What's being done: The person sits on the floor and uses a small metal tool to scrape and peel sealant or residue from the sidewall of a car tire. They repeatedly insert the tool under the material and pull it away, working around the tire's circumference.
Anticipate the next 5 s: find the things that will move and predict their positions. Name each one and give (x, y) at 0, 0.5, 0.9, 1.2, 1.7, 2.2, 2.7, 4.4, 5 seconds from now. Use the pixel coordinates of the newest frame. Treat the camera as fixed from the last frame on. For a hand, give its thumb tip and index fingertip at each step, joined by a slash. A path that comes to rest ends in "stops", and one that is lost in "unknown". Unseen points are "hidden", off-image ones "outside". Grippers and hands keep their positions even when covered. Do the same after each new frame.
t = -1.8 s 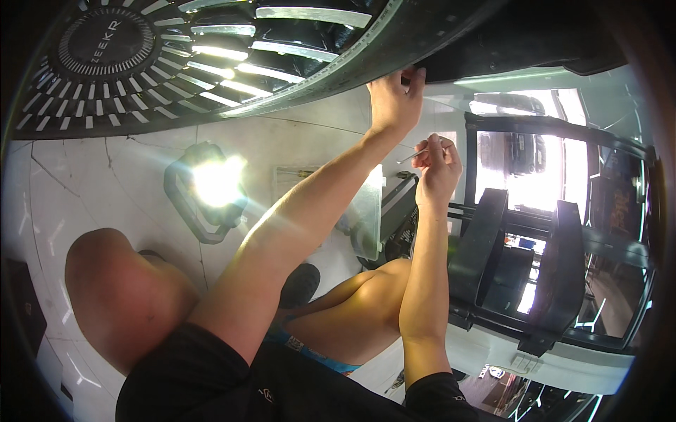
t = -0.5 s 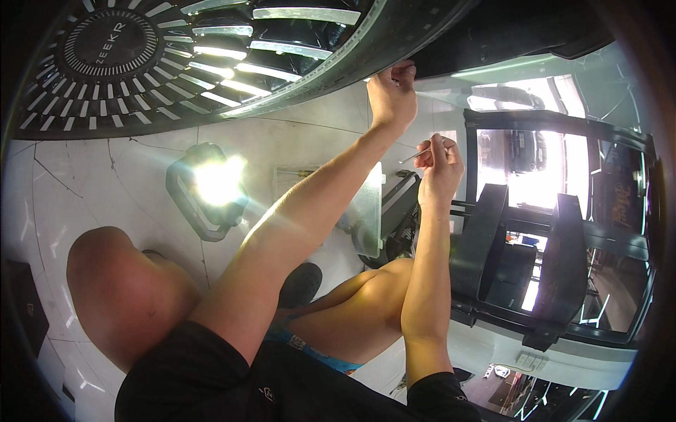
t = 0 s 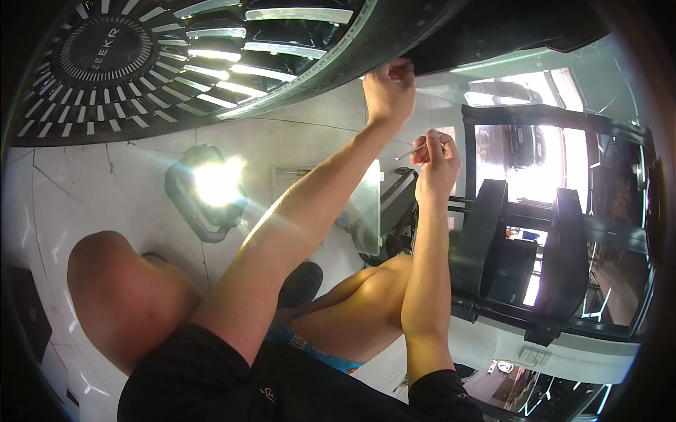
left hand: (412, 66)/(409, 66) (412, 59)/(403, 68) (411, 65)/(410, 65) (411, 66)/(413, 59) (410, 70)/(407, 68) (408, 64)/(405, 66) (412, 66)/(407, 66) (402, 54)/(392, 48) (407, 68)/(402, 67)
right hand: (432, 130)/(426, 135) (434, 133)/(427, 139) (434, 133)/(427, 138) (433, 132)/(427, 137) (420, 127)/(418, 134) (415, 125)/(413, 132) (412, 124)/(410, 131) (145, 371)/(130, 352) (386, 157)/(380, 156)

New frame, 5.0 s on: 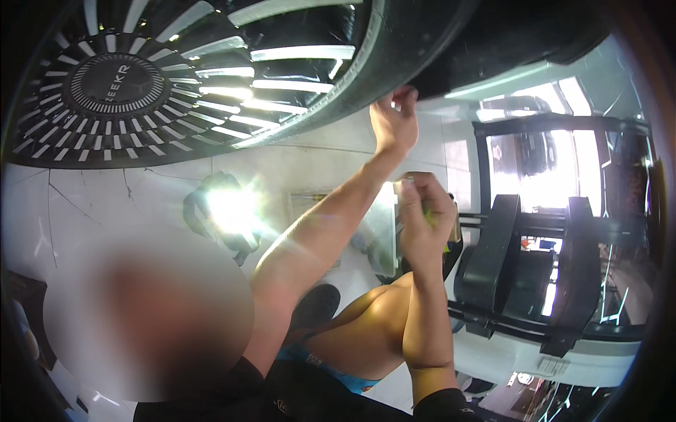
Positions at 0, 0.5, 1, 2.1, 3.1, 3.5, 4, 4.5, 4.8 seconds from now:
small metal hex key: hidden hidden hidden (447, 140) (418, 106) (418, 100) (418, 98) hidden hidden
right hand: (397, 185)/(390, 184) (414, 153)/(410, 162) (426, 147)/(417, 152) (471, 147)/(462, 146) (429, 118)/(426, 117) (428, 105)/(427, 105) (429, 97)/(428, 100) (398, 118)/(397, 123) (392, 111)/(388, 115)

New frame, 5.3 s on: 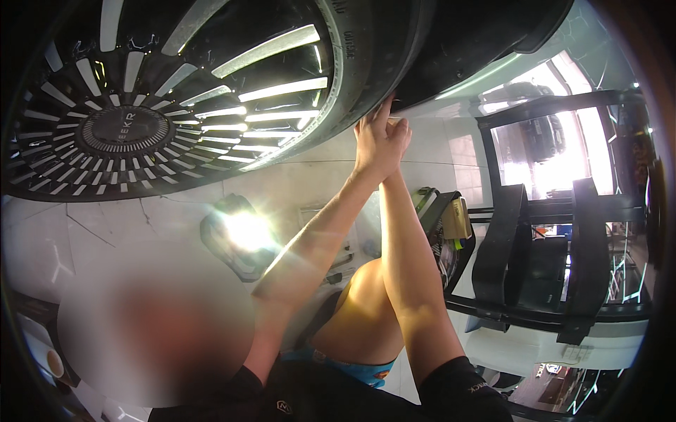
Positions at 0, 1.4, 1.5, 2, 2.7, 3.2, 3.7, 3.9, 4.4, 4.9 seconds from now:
small metal hex key: hidden hidden hidden hidden hidden (407, 71) (419, 96) (419, 96) (420, 94) (416, 120)
left hand: (400, 119)/(389, 91) (393, 101)/(399, 105) (394, 99)/(395, 103) (395, 93)/(391, 89) (398, 93)/(390, 88) (396, 94)/(396, 89) (396, 99)/(402, 93) stops
right hand: (369, 119)/(377, 134) (381, 125)/(384, 140) (380, 125)/(383, 139) (381, 124)/(383, 138) (398, 128)/(400, 145) (430, 121)/(423, 125) (425, 118)/(440, 88) (426, 122)/(442, 91) (419, 121)/(439, 89) (424, 141)/(430, 129)

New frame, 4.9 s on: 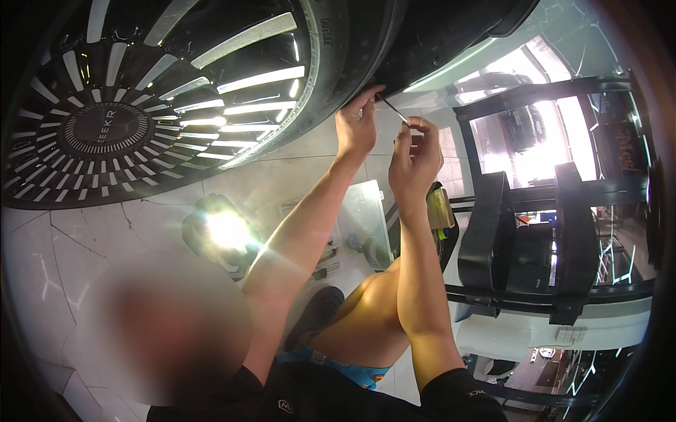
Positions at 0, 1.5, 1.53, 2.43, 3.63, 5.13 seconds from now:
small metal hex key: (394, 110) hidden hidden (379, 108) (393, 77) (371, 111)
left hand: (373, 96)/(382, 87) (371, 103)/(370, 89) (371, 105)/(369, 90) (377, 110)/(378, 109) (373, 92)/(374, 86) (358, 101)/(379, 85)
right hand: (402, 130)/(408, 118) (332, 142)/(336, 134) (332, 140)/(335, 133) (375, 131)/(373, 131) (413, 76)/(411, 62) (376, 152)/(372, 129)

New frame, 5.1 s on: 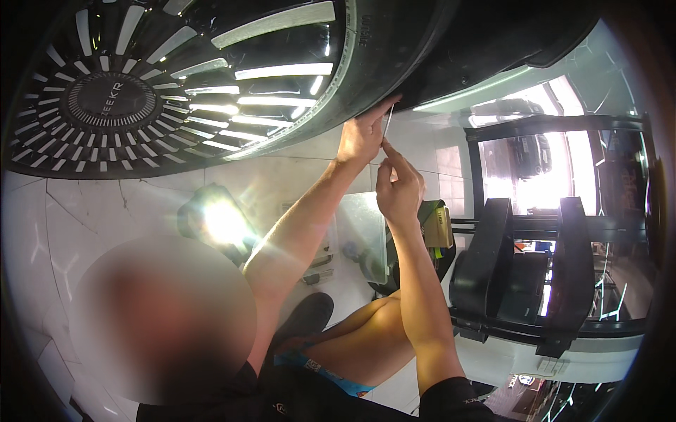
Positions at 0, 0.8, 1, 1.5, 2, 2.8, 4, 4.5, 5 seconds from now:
small metal hex key: (388, 121) (386, 121) (390, 119) (401, 114) (414, 109) (418, 91) hidden (358, 113) hidden
left hand: (376, 109)/(399, 95) (378, 117)/(399, 96) (389, 113)/(396, 96) (393, 106)/(398, 97) (394, 111)/(395, 97) (396, 99)/(395, 95) (362, 96)/(360, 86) (325, 82)/(325, 67) (355, 81)/(351, 77)
right hand: (388, 164)/(386, 139) (378, 139)/(369, 146) (370, 127)/(369, 135) (378, 138)/(376, 137) (436, 121)/(430, 126) (431, 85)/(436, 87) (392, 137)/(415, 108) (342, 160)/(355, 132) (324, 153)/(346, 111)

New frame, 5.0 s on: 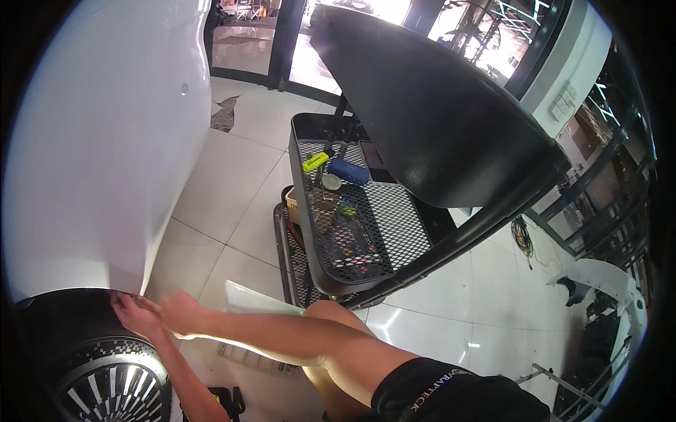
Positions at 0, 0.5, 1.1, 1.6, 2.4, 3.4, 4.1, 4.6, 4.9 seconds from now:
left hand: (116, 290)/(117, 283) (117, 285)/(119, 281) (118, 283)/(118, 279) (121, 281)/(114, 276) (130, 274)/(156, 272) (132, 276)/(131, 272) (171, 293)/(172, 284) (163, 296)/(166, 293) (158, 298)/(164, 298)
right hand: (173, 323)/(143, 293) (162, 323)/(142, 293) (168, 320)/(164, 308) (157, 317)/(162, 308) (169, 291)/(165, 277) (155, 275)/(153, 265) outside outside outside

